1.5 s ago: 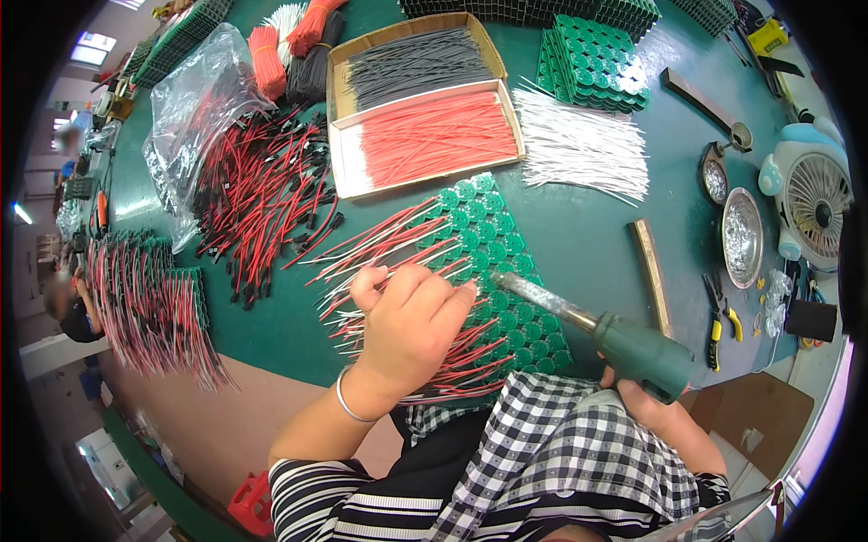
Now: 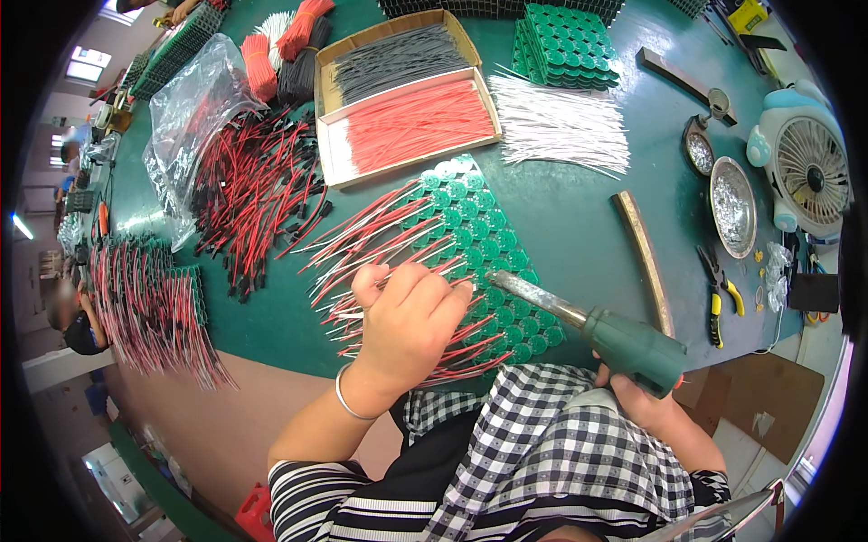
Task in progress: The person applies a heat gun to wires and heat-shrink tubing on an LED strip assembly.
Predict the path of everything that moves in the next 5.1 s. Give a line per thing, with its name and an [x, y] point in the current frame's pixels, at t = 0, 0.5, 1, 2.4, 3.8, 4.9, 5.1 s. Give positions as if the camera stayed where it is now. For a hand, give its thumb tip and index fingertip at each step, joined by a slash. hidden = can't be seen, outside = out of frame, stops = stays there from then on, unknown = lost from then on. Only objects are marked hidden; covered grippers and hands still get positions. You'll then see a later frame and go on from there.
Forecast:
green soldering gun: [621, 343] [611, 344] [635, 349] [642, 364] [640, 376] [634, 387] [677, 367]
left hand: [456, 298]/[464, 289] [463, 294]/[466, 289] [460, 294]/[466, 285] [469, 310]/[480, 303] [478, 333]/[485, 325] [485, 345]/[495, 340] [487, 342]/[495, 339]
right hand: [605, 383]/[599, 359] [598, 386]/[594, 361] [619, 387]/[611, 340] [621, 389]/[616, 375] [621, 404]/[615, 387] [612, 421]/[611, 393] [646, 400]/[649, 358]

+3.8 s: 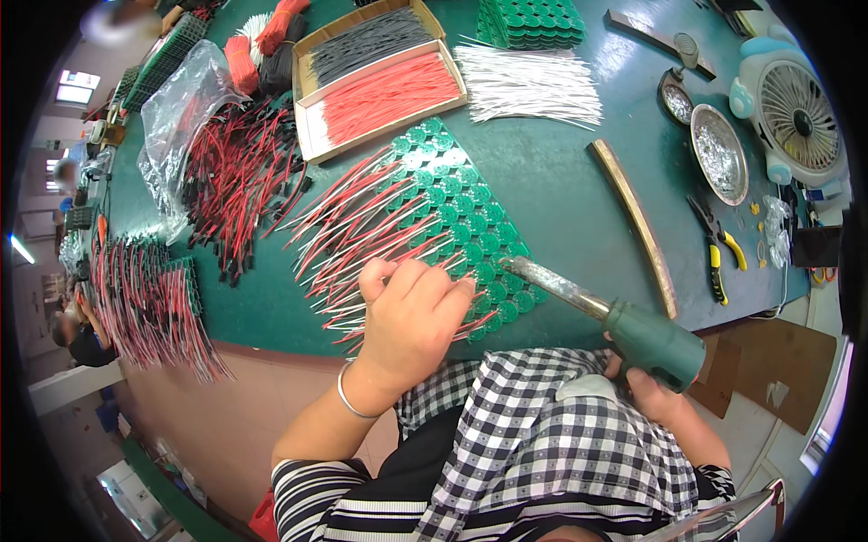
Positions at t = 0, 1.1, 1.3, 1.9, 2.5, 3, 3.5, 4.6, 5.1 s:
green soldering gun: [640, 336] [634, 350] [679, 323] [766, 268] [772, 269] [758, 256] [671, 342] [657, 346] [711, 292]
left hand: [460, 296]/[465, 287] [469, 309]/[477, 302] [470, 307]/[477, 301] [558, 124]/[562, 120] [571, 81]/[577, 84] [586, 26]/[590, 13] [470, 323]/[472, 319] [478, 321]/[483, 323] [490, 316]/[490, 312]
right hand: [622, 368]/[614, 351] [614, 388]/[611, 358] [649, 362]/[647, 316] [752, 300]/[745, 263] [756, 300]/[748, 264] [742, 299]/[731, 256] [663, 382]/[643, 336] [630, 389]/[626, 351] [693, 343]/[687, 287]

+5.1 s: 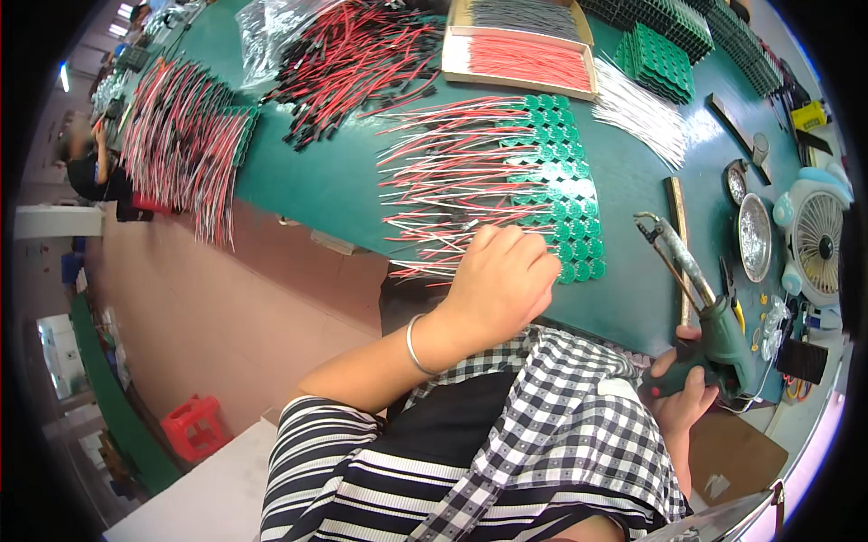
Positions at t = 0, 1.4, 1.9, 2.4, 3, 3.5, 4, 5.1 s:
green soldering gun: [720, 333] [765, 237] [752, 254] [717, 260] [667, 265] [652, 279] [672, 274] [704, 265]
left hand: [540, 280]/[546, 273] [318, 122]/[314, 109] [390, 58]/[407, 54] [509, 173]/[529, 152] [504, 158]/[514, 144] [491, 161]/[514, 148] [495, 161]/[511, 148] [501, 158]/[514, 147]
right hand: [697, 369]/[700, 326] [758, 278]/[751, 245] [741, 289]/[726, 264] [713, 297]/[696, 257] [651, 300]/[644, 260] [629, 329]/[630, 291] [649, 313]/[646, 282] [693, 305]/[689, 252]

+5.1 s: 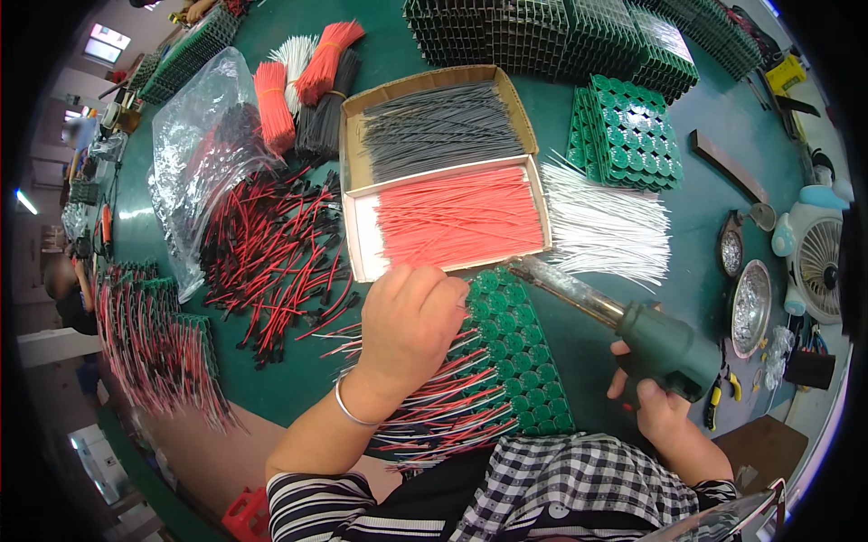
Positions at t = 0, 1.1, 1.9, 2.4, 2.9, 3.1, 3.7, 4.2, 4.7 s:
green soldering gun: [656, 339] [628, 365] [633, 359] [620, 361] [750, 329] [788, 384] [710, 358] [624, 366] [617, 362]
left hand: [451, 297]/[458, 293] [457, 319]/[473, 306] unknown
right hand: [641, 388]/[644, 322] [608, 412]/[604, 367] [616, 403]/[608, 359] [603, 401]/[600, 364] [723, 373]/[728, 324] [763, 402]/[777, 364] [686, 403]/[685, 352] [604, 395]/[593, 372] [598, 399]/[590, 376]

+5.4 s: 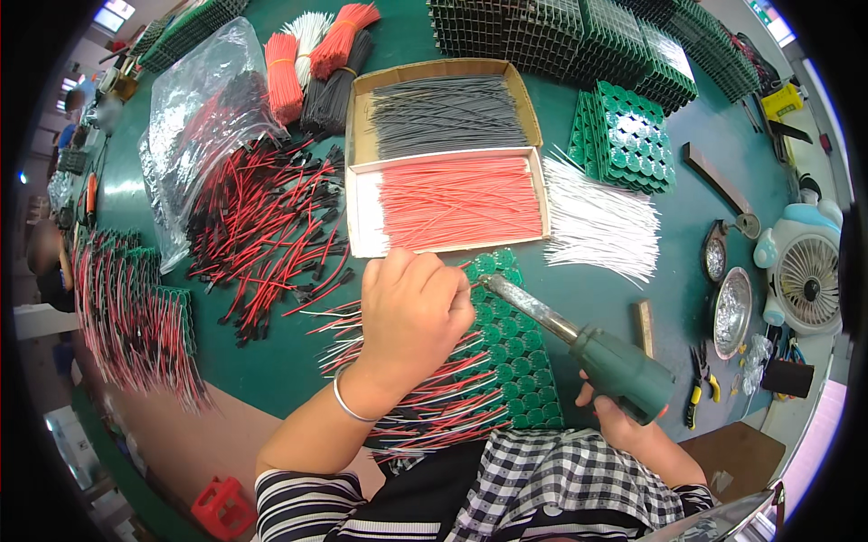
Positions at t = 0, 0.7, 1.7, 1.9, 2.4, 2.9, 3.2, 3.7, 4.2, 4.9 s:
green soldering gun: [612, 362] [643, 347] [694, 323] [694, 320] [682, 330] [635, 378] [627, 381] [614, 380] [628, 378] [615, 381]
left hand: [452, 293]/[455, 291] [448, 293]/[450, 291] [233, 271]/[231, 273] [255, 255]/[248, 254] [222, 261]/[223, 253] [453, 325]/[466, 307] [457, 331]/[474, 313] [457, 328]/[474, 313] [455, 328]/[472, 314] [460, 316]/[472, 312]
right hand: [588, 398]/[581, 379] [609, 390]/[611, 352] [673, 371]/[671, 325] [672, 367]/[670, 322] [662, 374]/[665, 322] [610, 407]/[600, 391] [609, 420]/[597, 377] [591, 416]/[584, 397] [598, 414]/[590, 391] [593, 416]/[589, 403]

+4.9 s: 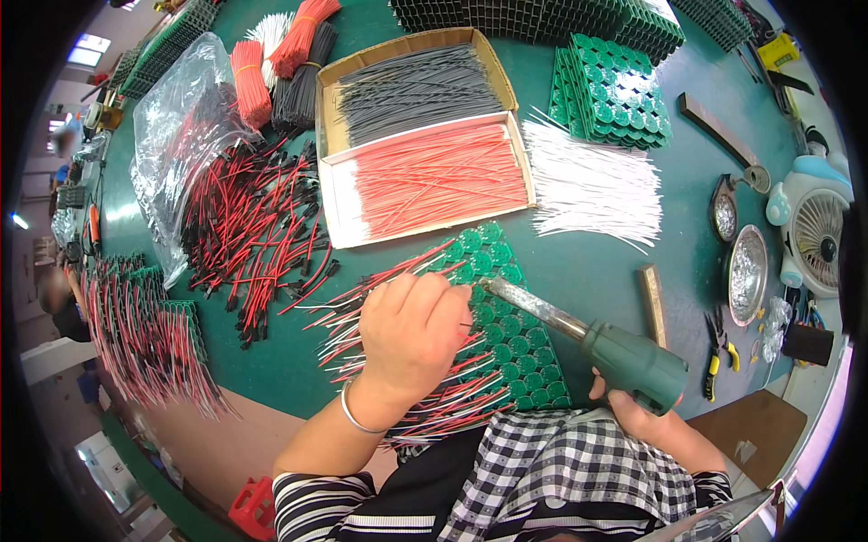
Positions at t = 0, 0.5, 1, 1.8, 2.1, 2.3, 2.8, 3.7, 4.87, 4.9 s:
green soldering gun: [623, 356] [618, 359] [647, 346] [650, 340] [656, 342] [659, 344] [637, 368] [634, 367] [662, 351] [673, 354]
left hand: [450, 300]/[459, 295] [451, 301]/[460, 299] [456, 296]/[460, 299] [456, 299]/[460, 300] [459, 304]/[463, 295] [453, 320]/[457, 309] [455, 331]/[472, 313] [465, 323]/[474, 315] [470, 314]/[473, 313] [479, 312]/[481, 310]
right hand: [601, 394]/[595, 382] [597, 397]/[588, 375] [624, 386]/[618, 343] [623, 383]/[621, 338] [632, 387]/[632, 333] [639, 394]/[638, 334] [622, 407]/[612, 364] [607, 402]/[601, 391] [636, 397]/[636, 349] [648, 396]/[650, 343]

